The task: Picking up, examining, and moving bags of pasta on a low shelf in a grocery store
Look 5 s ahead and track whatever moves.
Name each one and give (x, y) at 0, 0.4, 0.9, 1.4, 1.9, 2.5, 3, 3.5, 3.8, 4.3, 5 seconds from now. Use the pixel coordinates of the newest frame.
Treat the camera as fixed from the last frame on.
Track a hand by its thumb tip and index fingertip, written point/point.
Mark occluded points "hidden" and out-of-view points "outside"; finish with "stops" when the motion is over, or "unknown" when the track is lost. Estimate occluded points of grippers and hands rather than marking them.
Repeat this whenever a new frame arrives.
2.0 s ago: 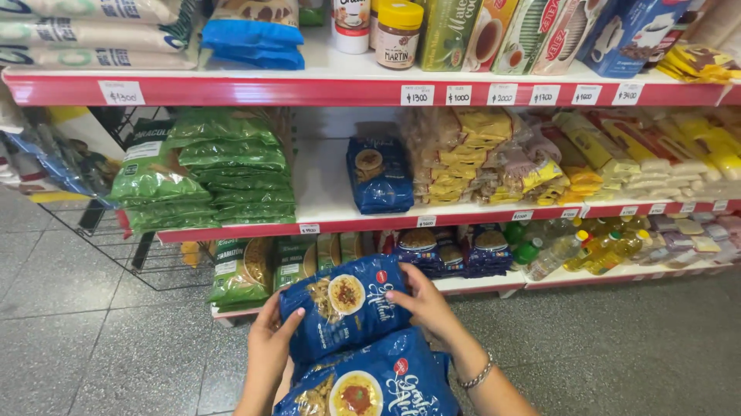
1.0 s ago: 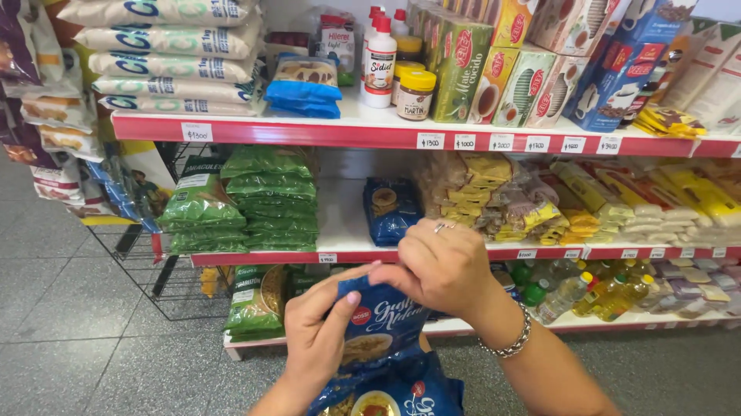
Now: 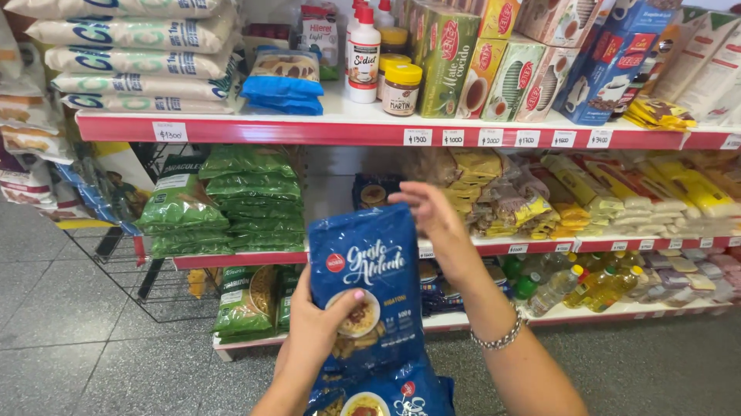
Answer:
blue rigatoni pasta bag: (365, 287) (360, 284) (355, 274) (360, 277) (388, 181) (394, 183) (388, 191) stops
blue rigatoni pasta bag: hidden hidden hidden hidden (366, 320) (366, 320) (367, 328) (360, 332) (355, 292) (352, 295) (385, 343)
left hand: (362, 293)/(334, 259) (348, 287)/(333, 264) (349, 303)/(332, 276) (360, 296)/(342, 274) (374, 192)/(368, 180) (380, 187)/(381, 186) (358, 278)/(339, 247) (327, 328)/(309, 315) (321, 330)/(303, 292) (337, 286)/(334, 278) (372, 338)/(347, 298)
right hand: (416, 214)/(397, 196) (372, 271)/(383, 238) (429, 238)/(392, 227) (397, 309)/(391, 283) (422, 325)/(417, 303) (421, 330)/(413, 312) (424, 332)/(419, 324) (405, 311)/(408, 314) (392, 245)/(397, 246) (379, 201)/(382, 188) (408, 333)/(409, 306)

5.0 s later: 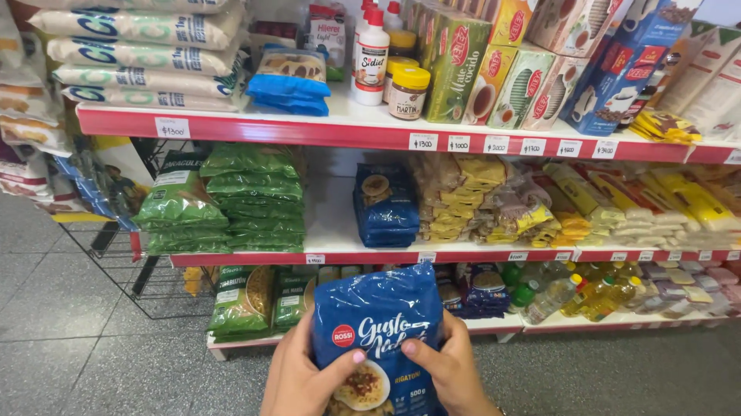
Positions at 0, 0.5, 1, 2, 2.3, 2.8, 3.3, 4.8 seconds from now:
blue rigatoni pasta bag: (377, 352) (387, 357) (376, 334) (335, 264) (306, 251) (360, 276) (337, 266) (360, 236)
left hand: (363, 347)/(340, 304) (359, 321)/(368, 289) (333, 274)/(356, 266) (329, 269)/(312, 257) (287, 260)/(290, 254) (350, 306)/(314, 232) (343, 271)/(300, 239) (366, 331)/(360, 289)
right hand: (402, 343)/(403, 314) (426, 313)/(420, 282) (428, 265)/(412, 261) (388, 212)/(379, 193) (356, 261)/(364, 241) (358, 256)/(353, 239) (351, 247)/(362, 203) (438, 212)/(406, 198)

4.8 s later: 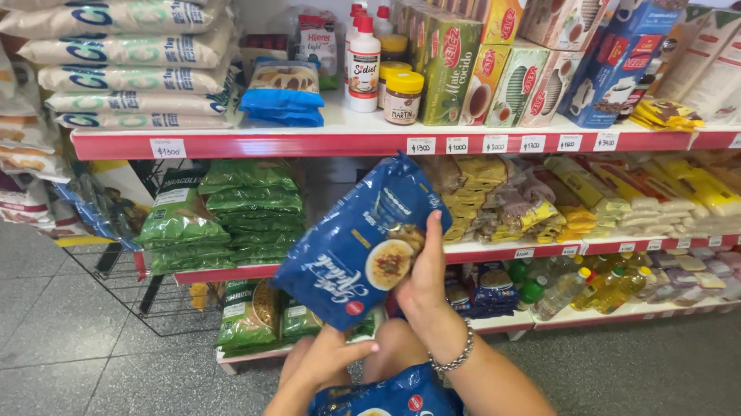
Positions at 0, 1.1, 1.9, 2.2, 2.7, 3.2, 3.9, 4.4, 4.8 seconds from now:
blue rigatoni pasta bag: (361, 243) (375, 270) (395, 195) (393, 194) stops
blue tirabuzón pasta bag: (382, 399) (382, 399) (382, 399) (382, 399) (382, 399) (382, 399) (382, 399) (382, 399) outside
left hand: (373, 339)/(365, 296) (371, 259)/(356, 253) (397, 178)/(374, 170) (418, 232)/(414, 182) (403, 231)/(415, 182) (371, 232)/(362, 229) (372, 234)/(363, 229) (353, 330)/(359, 327) outside/(361, 385)
right hand: (439, 215)/(406, 202) (405, 271)/(404, 249) (460, 328)/(453, 318) (467, 333)/(459, 324) (459, 347)/(451, 339) (428, 283)/(424, 273) (381, 246)/(379, 245) (428, 319)/(415, 324) (425, 378)/(412, 361)

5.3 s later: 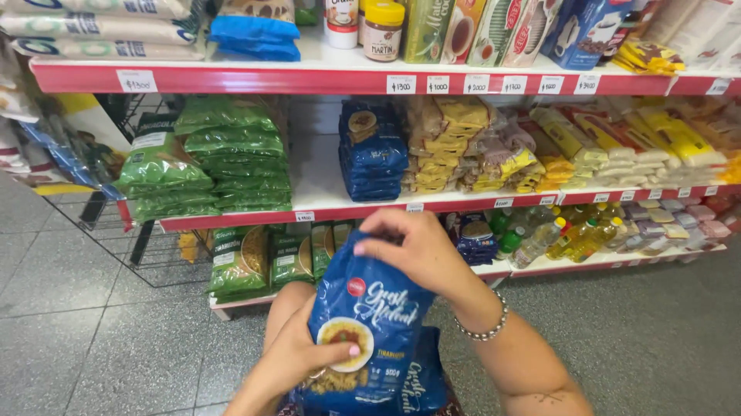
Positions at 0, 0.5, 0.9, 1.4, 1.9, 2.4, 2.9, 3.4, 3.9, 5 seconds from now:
blue tirabuzón pasta bag: (365, 324) (349, 269) (359, 270) (358, 272) (353, 275) (351, 277) (351, 282) (344, 276) (341, 226) (319, 166)
left hand: (357, 353)/(349, 298) (351, 289)/(335, 265) (352, 274)/(321, 240) (342, 260)/(330, 236) (327, 248)/(338, 237) (341, 259)/(345, 247) (343, 261)/(349, 254) (307, 249)/(331, 244) (342, 267)/(327, 243) (333, 182)/(294, 160)
right hand: (362, 238)/(360, 237) (364, 247)/(359, 225) (389, 265)/(396, 229) (389, 245)/(380, 225) (376, 244)/(368, 235) (381, 240)/(371, 241) (359, 259)/(357, 253) (359, 243)/(350, 241) (359, 172)/(366, 159) (421, 272)/(413, 260)

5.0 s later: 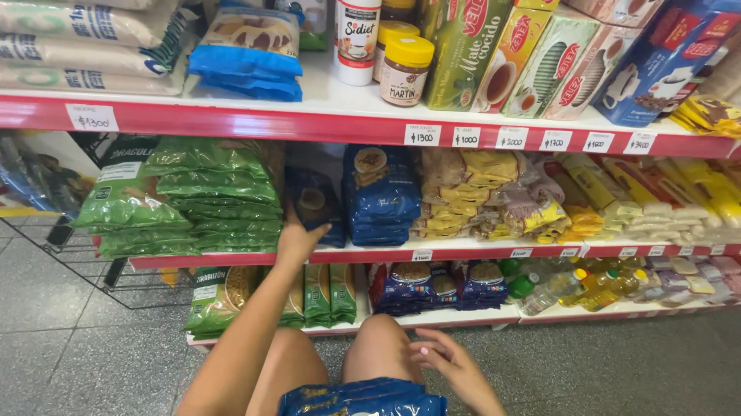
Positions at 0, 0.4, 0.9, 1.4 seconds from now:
left hand: (329, 228)/(286, 199) (314, 218)/(298, 198) (338, 215)/(323, 189) (340, 216)/(323, 184)
right hand: (424, 352)/(415, 332) (423, 355)/(415, 339) (418, 358)/(411, 344) (424, 363)/(418, 354)

